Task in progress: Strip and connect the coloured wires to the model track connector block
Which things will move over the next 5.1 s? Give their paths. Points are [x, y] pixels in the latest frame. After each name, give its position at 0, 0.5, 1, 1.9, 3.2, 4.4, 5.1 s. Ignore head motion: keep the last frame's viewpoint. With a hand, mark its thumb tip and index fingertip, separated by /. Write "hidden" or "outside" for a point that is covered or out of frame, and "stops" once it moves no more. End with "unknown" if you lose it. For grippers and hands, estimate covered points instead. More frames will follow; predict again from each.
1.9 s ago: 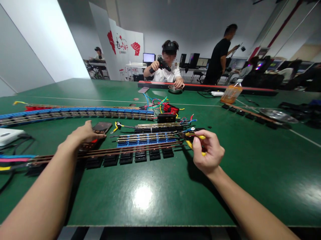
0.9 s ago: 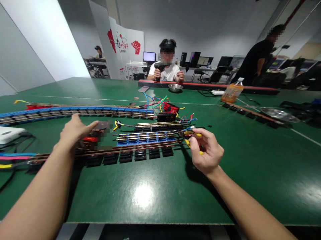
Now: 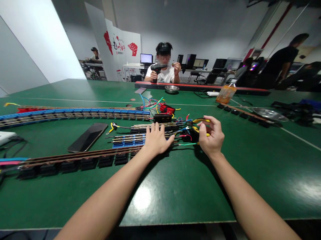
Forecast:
yellow-handled pliers: [198, 125] [195, 125] [196, 122] [183, 134] [200, 126] [202, 121] [197, 123]
right hand: [200, 125]/[205, 116] [195, 126]/[196, 118] [195, 123]/[193, 114] [186, 134]/[176, 130] [203, 124]/[207, 119] [210, 123]/[211, 111] [196, 123]/[195, 118]

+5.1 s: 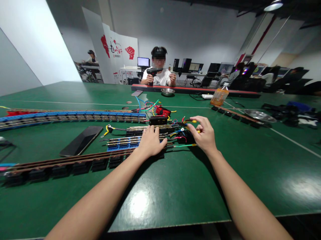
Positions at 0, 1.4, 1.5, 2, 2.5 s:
yellow-handled pliers: [191, 125] [176, 131] [175, 132] [174, 134] [188, 124]
right hand: [190, 125]/[190, 120] [172, 131]/[171, 131] [172, 132]/[170, 132] [170, 134]/[169, 133] [185, 120]/[184, 120]

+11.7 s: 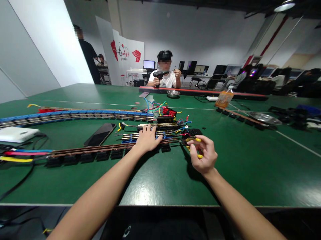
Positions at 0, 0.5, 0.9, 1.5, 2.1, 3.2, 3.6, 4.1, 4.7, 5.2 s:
yellow-handled pliers: [194, 145] [194, 145] [190, 151] [183, 155] [194, 149] [194, 140] [185, 150] [183, 146] [192, 137] [203, 131]
green wire with yellow ring terminal: [183, 141] [184, 144] [196, 141] [194, 138] [186, 143] [185, 143] [195, 143] [193, 143] [188, 142] [188, 142]
right hand: [191, 146]/[196, 137] [191, 145]/[195, 138] [187, 150]/[184, 146] [179, 155]/[175, 153] [190, 147]/[190, 144] [194, 141]/[198, 135] [181, 150]/[183, 142] [180, 149]/[177, 134] [198, 137]/[195, 123] [217, 124]/[211, 115]

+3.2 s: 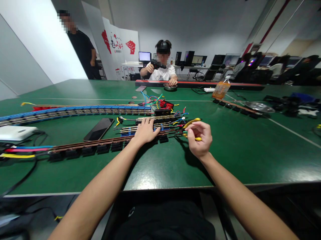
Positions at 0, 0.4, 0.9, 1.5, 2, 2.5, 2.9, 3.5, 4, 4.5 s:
yellow-handled pliers: [190, 129] [181, 139] [179, 136] [188, 127] [198, 120] [185, 119] [182, 125] [174, 134] [173, 138] [174, 139]
green wire with yellow ring terminal: [180, 131] [188, 131] [186, 131] [182, 130] stops
right hand: [189, 130]/[193, 124] [177, 140]/[179, 132] [176, 139]/[174, 125] [193, 126]/[191, 114] [211, 113]/[206, 105] [193, 114]/[190, 107] [182, 125]/[183, 120] [169, 134]/[167, 129] [170, 136]/[162, 135] [170, 137]/[161, 137]

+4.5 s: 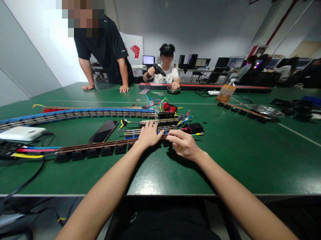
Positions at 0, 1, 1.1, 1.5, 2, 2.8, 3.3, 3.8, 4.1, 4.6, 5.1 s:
yellow-handled pliers: [178, 143] [184, 132] [184, 132] [188, 128] [188, 128] [189, 129] [188, 129] [194, 127] [194, 127] [194, 131] [187, 130]
right hand: [174, 141]/[165, 141] [180, 132]/[181, 128] [180, 132]/[182, 127] [187, 127]/[188, 123] [188, 125]/[188, 122] [189, 127]/[189, 122] [189, 126]/[188, 123] [205, 119]/[201, 121] [205, 120]/[201, 120] [200, 128]/[196, 123] [194, 127]/[190, 124]

